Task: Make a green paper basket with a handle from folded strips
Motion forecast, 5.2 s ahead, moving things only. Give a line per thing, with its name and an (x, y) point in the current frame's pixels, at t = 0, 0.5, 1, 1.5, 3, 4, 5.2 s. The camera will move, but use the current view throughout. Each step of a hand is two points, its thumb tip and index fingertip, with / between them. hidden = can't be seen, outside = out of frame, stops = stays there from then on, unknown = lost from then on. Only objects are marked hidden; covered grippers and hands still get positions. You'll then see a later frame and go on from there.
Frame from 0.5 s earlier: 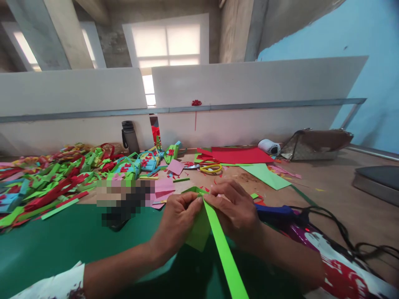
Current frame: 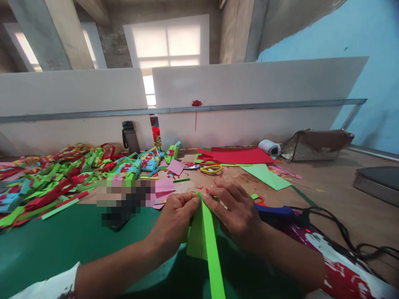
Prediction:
folded green paper basket: (198, 229) (200, 224) (199, 221) (205, 203) (207, 207) (193, 197) (214, 220)
green paper strip: (214, 266) (200, 265) (193, 266) (197, 269) (207, 266) (199, 264) (206, 289)
left hand: (209, 199)/(209, 211) (205, 195)/(212, 200) (206, 197)/(204, 206) (210, 206)/(209, 222) (209, 203)/(211, 213) (189, 178)/(184, 179) (212, 206)/(212, 207)
right hand: (212, 204)/(202, 197) (211, 209)/(198, 201) (211, 210)/(200, 209) (212, 201)/(215, 198) (213, 205)/(211, 198) (203, 214)/(213, 229) (215, 188)/(216, 193)

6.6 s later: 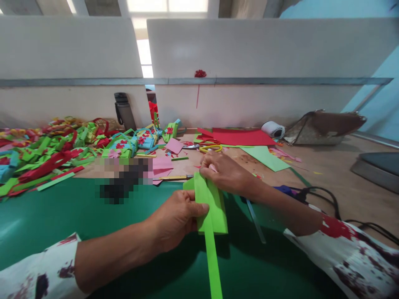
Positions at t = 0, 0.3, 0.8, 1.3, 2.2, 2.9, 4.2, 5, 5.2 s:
folded green paper basket: (209, 205) (210, 206) (202, 189) (177, 165) (179, 167) (176, 164) (180, 165) (181, 162) (182, 162)
green paper strip: (213, 267) (215, 266) (225, 260) (215, 213) (212, 212) (213, 206) (215, 205) (215, 200) (214, 199)
left hand: (221, 209)/(219, 205) (224, 213)/(223, 206) (213, 195)/(213, 190) (184, 169)/(184, 164) (187, 171)/(185, 164) (185, 169)/(184, 159) (169, 151)/(174, 153) (165, 154)/(149, 154) (163, 152)/(153, 149)
right hand: (204, 169)/(206, 175) (205, 173)/(209, 179) (203, 159)/(205, 161) (187, 187)/(198, 207) (190, 194)/(194, 207) (190, 191)/(193, 192) (191, 185)/(198, 192) (194, 182)/(201, 191) (195, 182)/(202, 192)

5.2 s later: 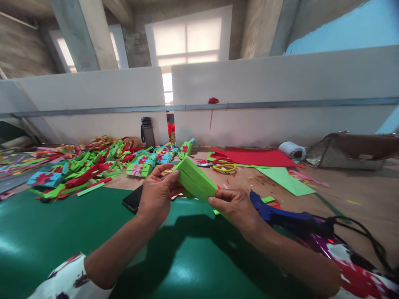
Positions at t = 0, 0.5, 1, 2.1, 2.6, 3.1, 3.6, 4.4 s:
green paper strip: (226, 218) (225, 217) (225, 217) (225, 229) (227, 228) (228, 226) stops
left hand: (181, 170)/(172, 167) (180, 172)/(178, 169) (180, 173)/(179, 170) (181, 171)/(177, 170) (182, 171)/(177, 171) (180, 172)/(177, 171) (180, 171)/(177, 170) (187, 181)/(182, 180)
right hand: (208, 199)/(214, 210) (209, 200)/(214, 208) (206, 201)/(211, 210) (204, 201)/(206, 215) (206, 206)/(210, 215) (206, 205)/(211, 214) (207, 205)/(212, 214) (210, 200)/(217, 209)

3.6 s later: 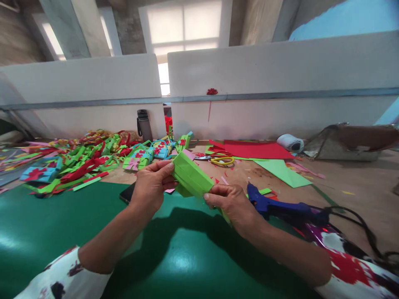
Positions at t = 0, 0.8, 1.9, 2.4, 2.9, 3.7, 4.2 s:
folded green paper basket: (192, 177) (195, 174) (190, 178) (189, 179) (187, 170) (184, 144) (179, 146)
green paper strip: (226, 217) (229, 216) (227, 216) (227, 215) (222, 198) (211, 164) (204, 162)
left hand: (177, 164)/(174, 163) (184, 174)/(179, 173) (196, 184)/(198, 184) (202, 188)/(198, 185) (199, 183)/(195, 175) (195, 152)/(192, 150) (189, 152)/(186, 151)
right hand: (205, 197)/(210, 206) (208, 193)/(215, 202) (206, 197)/(210, 205) (207, 198)/(211, 207) (231, 199)/(232, 207) (232, 193)/(234, 200) (215, 161)/(215, 157)

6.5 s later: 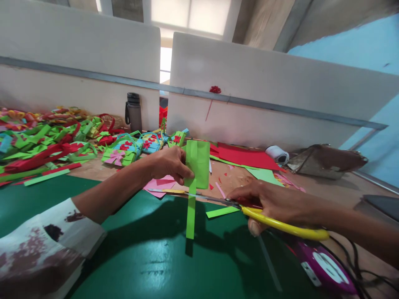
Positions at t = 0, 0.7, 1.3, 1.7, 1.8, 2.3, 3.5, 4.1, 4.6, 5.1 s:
folded green paper basket: (198, 164) (197, 167) (197, 169) (188, 147) (186, 143) (205, 158) (212, 185) (215, 218) (206, 225) (208, 230)
green paper strip: (191, 217) (189, 219) (188, 217) (173, 230) stops
yellow-handled scissors: (257, 214) (250, 215) (248, 215) (235, 195) (229, 186) (210, 193) hidden (219, 190) stops
left hand: (194, 179)/(194, 174) (193, 182)/(195, 180) (192, 183)/(193, 181) (189, 163)/(188, 159) (190, 159)/(189, 154) (212, 173)/(209, 162) (224, 198)/(218, 189) (209, 202)/(224, 198) (209, 209)/(220, 214) (211, 211)/(218, 217)
right hand: (243, 230)/(248, 218) (240, 231)/(234, 216) (238, 233)/(240, 221) (227, 200)/(227, 193) (222, 191)/(223, 186) (205, 174)/(206, 170) (234, 208)/(223, 203) (229, 200)/(223, 206) (229, 209)/(220, 214) (228, 211)/(222, 217)

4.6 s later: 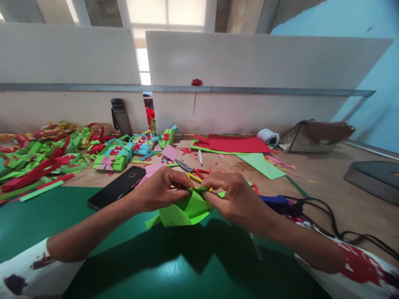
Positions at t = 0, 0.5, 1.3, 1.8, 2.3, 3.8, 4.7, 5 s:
folded green paper basket: (186, 208) (188, 213) (190, 215) (170, 189) (161, 197) (147, 217) (148, 218) (159, 210)
yellow-handled scissors: (193, 174) (193, 174) (193, 174) (193, 174) (190, 177) (211, 230) (216, 222) (212, 183)
left hand: (188, 195)/(199, 198) (191, 196)/(198, 200) (191, 194)/(197, 201) (167, 173)/(175, 177) (160, 181)/(167, 183) (169, 186)/(166, 192) (171, 188)/(164, 191) (171, 189)/(176, 190)
right hand: (206, 191)/(198, 197) (205, 193)/(200, 200) (209, 191)/(210, 198) (205, 183)/(208, 189) (193, 181)/(194, 174) (211, 243)/(205, 210) (213, 236)/(206, 214) (204, 188)/(205, 173)

